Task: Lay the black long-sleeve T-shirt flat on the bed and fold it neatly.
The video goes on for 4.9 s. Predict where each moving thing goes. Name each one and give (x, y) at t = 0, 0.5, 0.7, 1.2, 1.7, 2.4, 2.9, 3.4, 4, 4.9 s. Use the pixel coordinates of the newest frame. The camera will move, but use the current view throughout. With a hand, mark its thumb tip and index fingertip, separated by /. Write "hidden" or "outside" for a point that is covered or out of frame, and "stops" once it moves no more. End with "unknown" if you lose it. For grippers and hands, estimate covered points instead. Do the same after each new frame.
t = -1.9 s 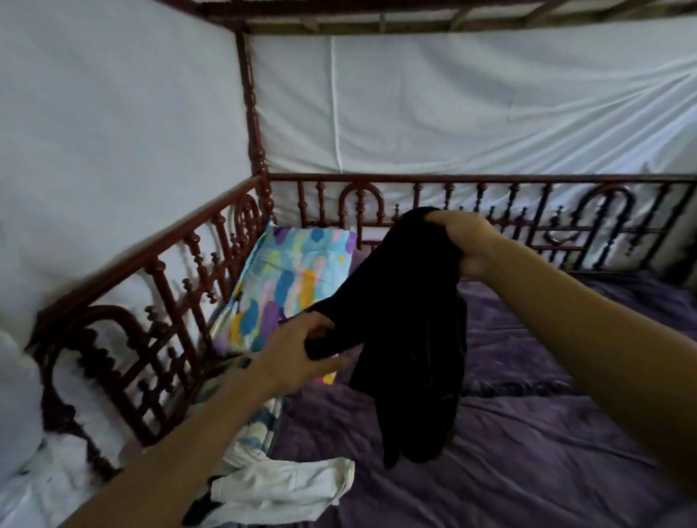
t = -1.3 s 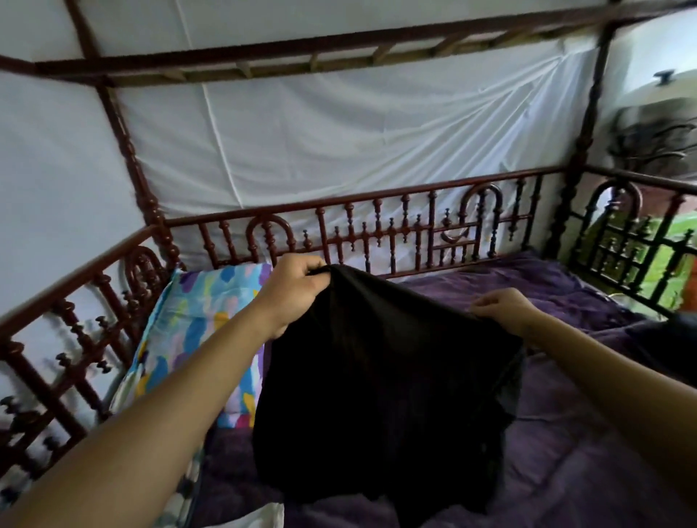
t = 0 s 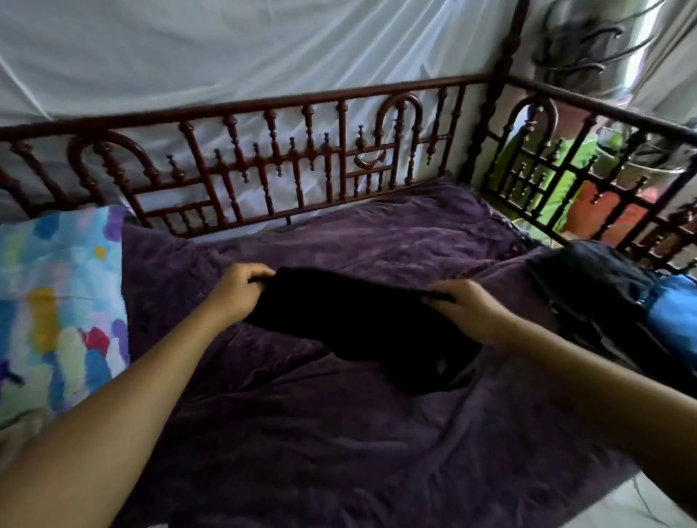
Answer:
black T-shirt: (370, 324) (369, 429) (377, 422) (408, 407) (391, 439) (410, 424) (406, 436) (477, 427) (555, 422) (501, 371)
left hand: (260, 284)/(278, 282) (269, 468)/(279, 464) (327, 424)/(329, 420) (414, 362)/(421, 344) (362, 371)/(362, 373) (404, 380)/(398, 374) (382, 378)/(372, 369) (460, 341)/(403, 345) (438, 313)/(432, 286) (433, 239)/(426, 246)
right hand: (424, 302)/(424, 308) (414, 504)/(417, 505) (451, 413)/(455, 416) (466, 378)/(464, 379) (453, 375)/(458, 358) (480, 391)/(477, 384) (508, 349)/(502, 347) (578, 223)/(559, 235) outside (614, 351)/(622, 365)

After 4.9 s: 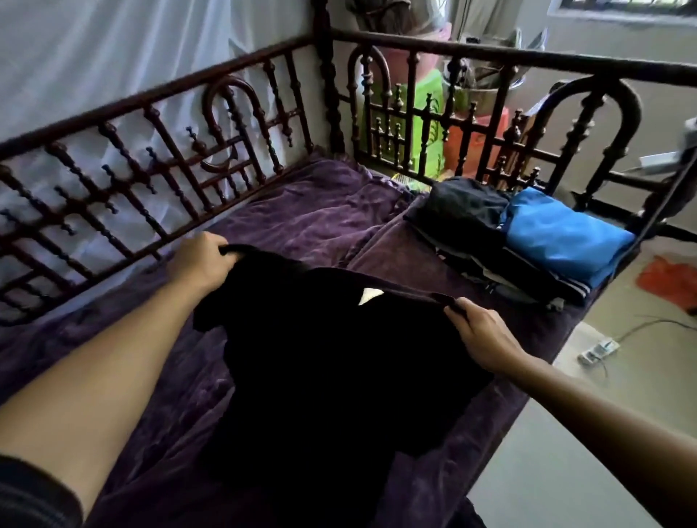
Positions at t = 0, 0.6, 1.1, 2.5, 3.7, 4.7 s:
black T-shirt: (332, 381) (422, 349) (392, 360) (386, 353) (383, 378) (393, 374)
left hand: (236, 252)/(227, 264) (390, 242)/(391, 243) (288, 357)/(285, 358) (329, 486)/(323, 493) (255, 388)/(247, 394) (407, 476)/(405, 473)
right hand: (444, 309)/(451, 321) (497, 319)/(505, 321) (374, 290)/(368, 279) (456, 384)/(447, 385) (374, 292)/(367, 274) (501, 378)/(488, 360)

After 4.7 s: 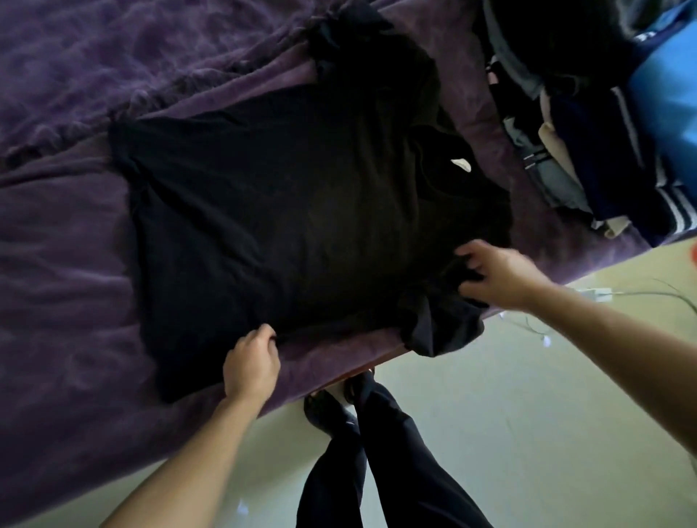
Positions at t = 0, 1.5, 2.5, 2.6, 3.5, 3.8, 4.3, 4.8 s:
black T-shirt: (310, 218) (295, 126) (317, 150) (283, 151) (213, 169) (228, 168) (181, 152) (150, 182)
left hand: (270, 341)/(272, 335) (91, 163)/(93, 160) (295, 106)/(301, 89) (334, 104)/(345, 88) (181, 205)/(183, 193) (253, 187)/(246, 156) (156, 174)/(147, 166) (104, 205)/(101, 193)
right hand: (458, 289)/(456, 258) outside (433, 61)/(413, 61) (412, 57)/(427, 52) (212, 148)/(226, 139) (295, 123)/(309, 88) (214, 115)/(228, 93) (164, 144)/(147, 121)

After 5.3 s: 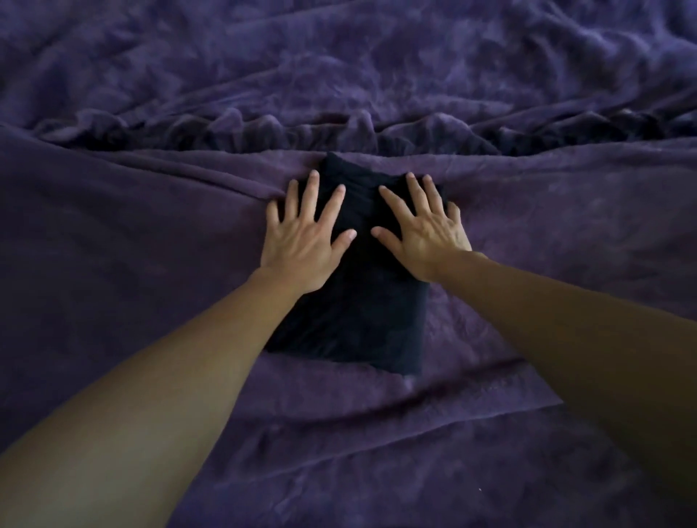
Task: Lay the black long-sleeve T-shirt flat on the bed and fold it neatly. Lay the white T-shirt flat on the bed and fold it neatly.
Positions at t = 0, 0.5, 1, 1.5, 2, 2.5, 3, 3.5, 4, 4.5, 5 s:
black T-shirt: (359, 278) (375, 313) outside hidden hidden outside outside outside outside hidden hidden
left hand: (353, 231)/(337, 181) (372, 288)/(388, 206) outside unknown
right hand: (374, 230)/(388, 184) (433, 308)/(459, 258) outside unknown

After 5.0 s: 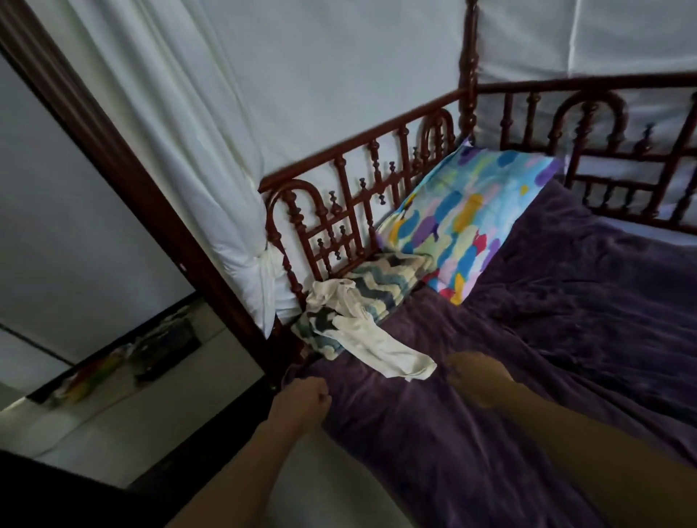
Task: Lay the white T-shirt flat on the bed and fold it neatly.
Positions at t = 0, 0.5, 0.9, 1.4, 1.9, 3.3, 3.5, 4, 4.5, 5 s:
white printed T-shirt: (359, 329) (359, 329) (339, 319) (394, 362) (394, 359) (451, 323) (469, 279) (506, 227) (451, 239) (507, 226)
left hand: (328, 393)/(326, 397) (300, 327)/(297, 334) (303, 304)/(305, 307) (347, 315)/(343, 318) (372, 330)/(372, 347) (404, 335)/(400, 338) (439, 310)/(442, 293) (493, 159)/(501, 168) (412, 209)/(399, 208) (471, 222)/(476, 228)
right hand: (447, 373)/(445, 368) (369, 314)/(372, 314) (339, 296)/(346, 292) (420, 350)/(420, 359) (385, 360)/(392, 360) (494, 252)/(483, 253) (531, 184)/(512, 180) (577, 205)/(581, 214) (528, 203)/(533, 182) (517, 151)/(522, 128)

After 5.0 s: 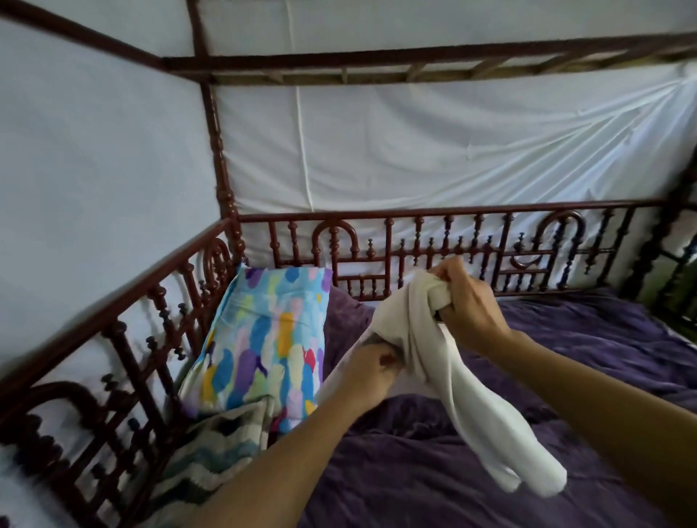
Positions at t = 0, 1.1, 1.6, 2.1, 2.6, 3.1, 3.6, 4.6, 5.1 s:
white printed T-shirt: (425, 354) (602, 492) (643, 469) (609, 444) (550, 404) (574, 407) (542, 447) outside outside
left hand: (399, 362)/(403, 366) (637, 368)/(629, 353) (471, 372)/(476, 394) (555, 314)/(554, 318) (473, 265)/(489, 274) (496, 277)/(490, 298) (457, 322)/(460, 326) (652, 409)/(644, 405) (535, 459)/(523, 442)
right hand: (439, 296)/(437, 278) (590, 433)/(594, 416) outside outside (646, 331)/(659, 343) (684, 331)/outside (696, 465)/outside outside (645, 455)/(628, 428)

